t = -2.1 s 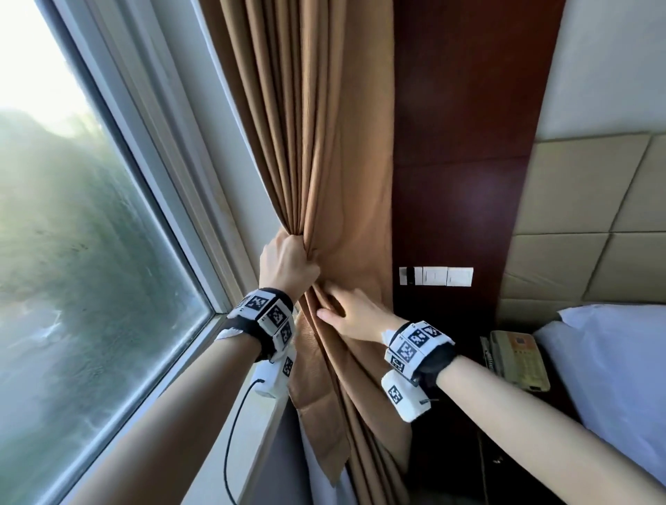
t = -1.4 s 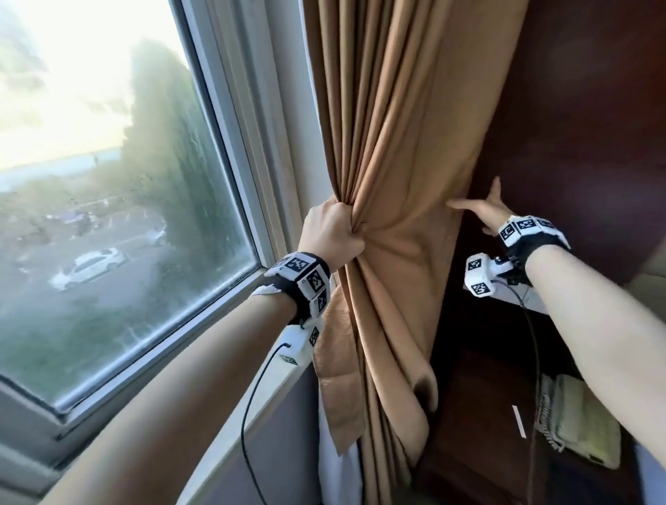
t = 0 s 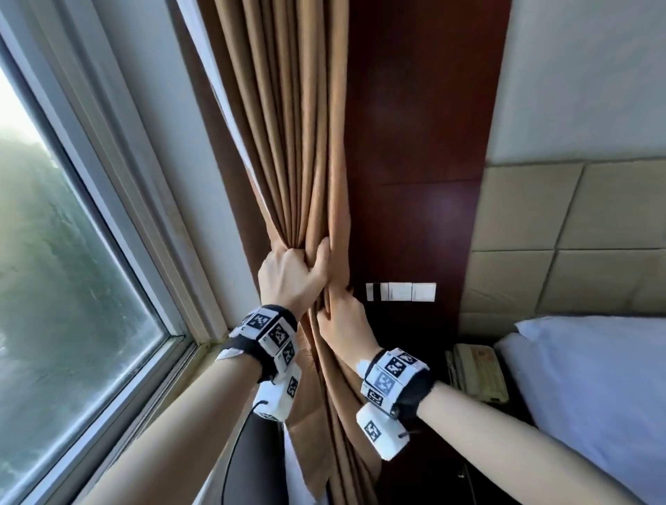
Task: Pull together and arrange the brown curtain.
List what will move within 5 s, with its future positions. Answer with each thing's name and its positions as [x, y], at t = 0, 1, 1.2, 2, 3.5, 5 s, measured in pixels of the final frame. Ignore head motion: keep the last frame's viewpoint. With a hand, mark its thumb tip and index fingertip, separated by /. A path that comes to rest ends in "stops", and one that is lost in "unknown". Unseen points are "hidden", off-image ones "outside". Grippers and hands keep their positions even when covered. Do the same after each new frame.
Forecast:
brown pleated curtain: [304, 224] [260, 236] [257, 237] [288, 229] [267, 217] [287, 208]
brown fabric tieback strap: [309, 427] [309, 427] [309, 427] [309, 427] [303, 381] [320, 311]
left hand: [328, 241]/[309, 273] [262, 276]/[239, 288] [258, 273]/[241, 288] [299, 264]/[286, 277] [292, 254]/[268, 256] [312, 249]/[300, 252]
right hand: [323, 309]/[325, 289] [305, 242]/[294, 242] [304, 247]/[296, 247] [327, 293]/[326, 290] [314, 338]/[327, 342] [297, 251]/[284, 244]

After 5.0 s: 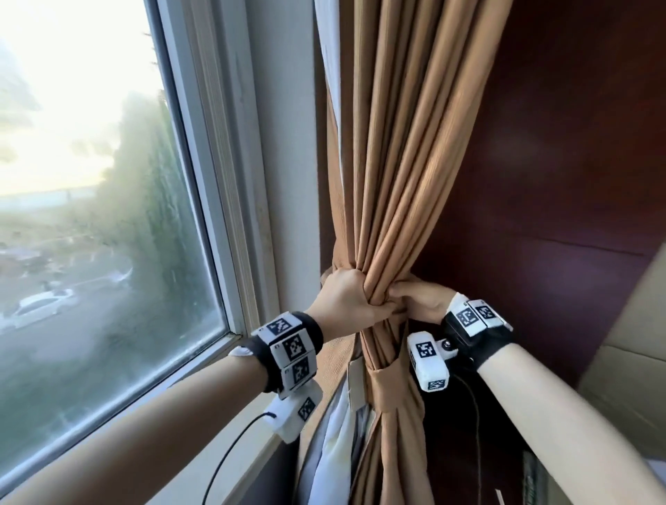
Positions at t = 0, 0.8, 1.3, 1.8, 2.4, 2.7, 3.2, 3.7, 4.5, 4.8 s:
brown pleated curtain: [380, 245] [400, 270] [405, 265] [398, 258] [374, 265] [373, 266] [388, 280] [373, 282] [382, 282] [379, 280]
brown fabric tieback strap: [386, 383] [386, 383] [420, 417] [409, 403] [353, 371] [362, 366] [373, 376] [358, 361] [377, 370] [379, 372]
left hand: [397, 303]/[381, 299] [371, 300]/[382, 330] [360, 298]/[377, 297] [340, 293]/[343, 290] [344, 352]/[320, 372] [372, 353]/[348, 362] [372, 362]/[361, 373] [357, 358]/[342, 365] [385, 363]/[374, 382] [368, 375]/[381, 388]
right hand: [378, 302]/[365, 284] [396, 300]/[389, 280] [408, 309]/[403, 289] [391, 296]/[393, 275] [371, 292]/[375, 277] [372, 291]/[373, 279] [398, 342]/[430, 289] [365, 384]/[357, 375] [391, 361]/[392, 371] [386, 348]/[379, 356]

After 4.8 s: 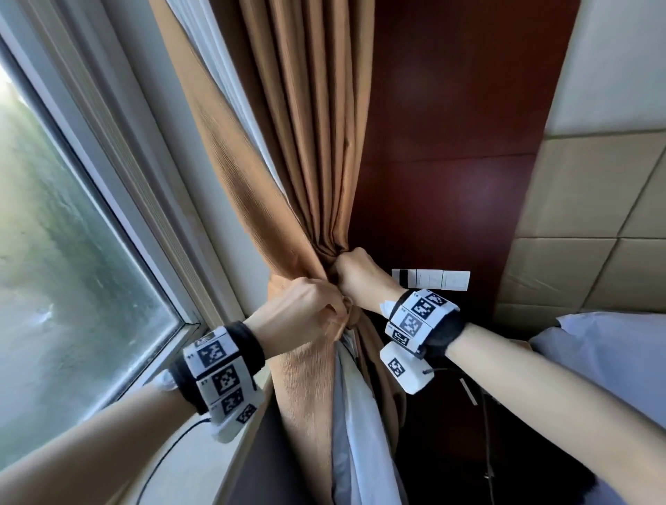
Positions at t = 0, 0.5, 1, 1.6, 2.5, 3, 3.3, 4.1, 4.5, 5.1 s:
brown pleated curtain: [314, 224] [318, 220] [320, 218] [322, 224] [329, 215] [334, 208] [336, 212] [325, 209] [327, 206] [323, 193]
brown fabric tieback strap: [338, 309] [333, 307] [329, 305] [332, 302] [333, 292] [339, 283] [338, 283] [300, 292] [314, 287] [326, 286]
left hand: [326, 312]/[340, 318] [327, 295]/[316, 281] [322, 293]/[314, 286] [323, 286]/[316, 284] [332, 284]/[322, 273] [338, 280]/[325, 273] [339, 277]/[328, 276] [282, 276]/[284, 292] [283, 285]/[283, 291] [277, 294]/[284, 304]
right hand: [338, 285]/[333, 294] [322, 288]/[329, 296] [316, 282]/[317, 282] [336, 275]/[320, 279] [333, 311]/[337, 323] [330, 301]/[337, 313] [335, 300]/[337, 302] [292, 267]/[298, 267] [316, 266]/[314, 266] [289, 217]/[291, 227]

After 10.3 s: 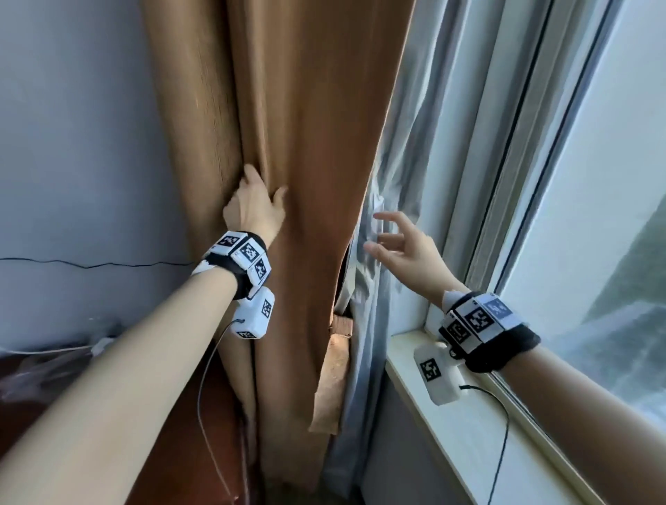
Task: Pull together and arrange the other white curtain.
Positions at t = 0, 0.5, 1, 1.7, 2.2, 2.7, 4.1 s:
brown curtain: [281, 224] [326, 292] [289, 260] [271, 224] [229, 233] [300, 268] [271, 276]
white curtain: [377, 250] [425, 271] [395, 262] [374, 226] [361, 229] [424, 271] [392, 277]
left hand: [283, 185]/[254, 179] [434, 240]/[379, 224] [343, 270]/[339, 192] [349, 258]/[363, 218] [296, 254]/[342, 196] [380, 295]/[391, 283] [345, 280]/[353, 268]
right hand: [365, 242]/[371, 218] [377, 288]/[389, 258] [449, 275]/[475, 243] [376, 292]/[352, 279] [416, 238]/[411, 237] [389, 333]/[401, 309] [436, 288]/[467, 302]

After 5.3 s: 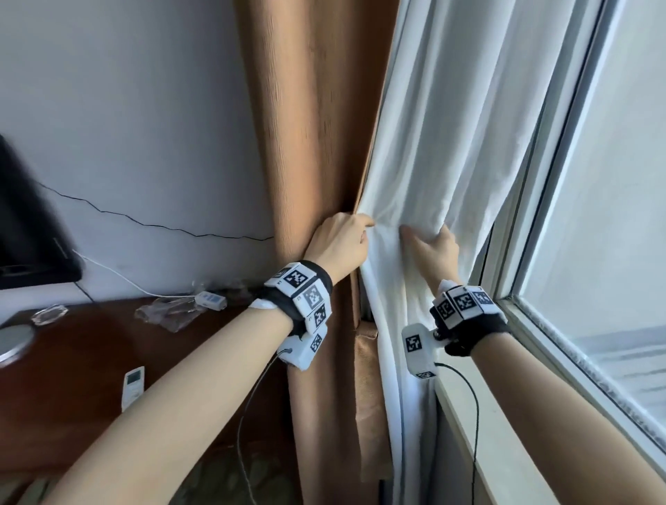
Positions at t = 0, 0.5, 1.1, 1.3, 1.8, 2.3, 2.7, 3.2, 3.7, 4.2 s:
white curtain: [411, 229] [415, 237] [422, 240] [412, 235] [400, 233] [414, 239] [408, 237] [406, 240] [412, 244] [415, 244]
left hand: [357, 233]/[372, 224] [365, 232]/[381, 224] [393, 224]/[382, 228] [366, 226]/[355, 238] [358, 237]/[409, 193] [388, 234]/[400, 232] [411, 234]/[389, 234] [387, 234]/[380, 202] [374, 235]/[404, 211] [420, 236]/[400, 250]
right hand: [406, 226]/[421, 222] [423, 248]/[434, 264] [377, 267]/[372, 233] [422, 248]/[415, 240] [411, 225]/[423, 237] [423, 256]/[419, 239] [391, 298]/[375, 249] [411, 241]/[417, 222] [437, 247]/[443, 255] [395, 286]/[392, 242]

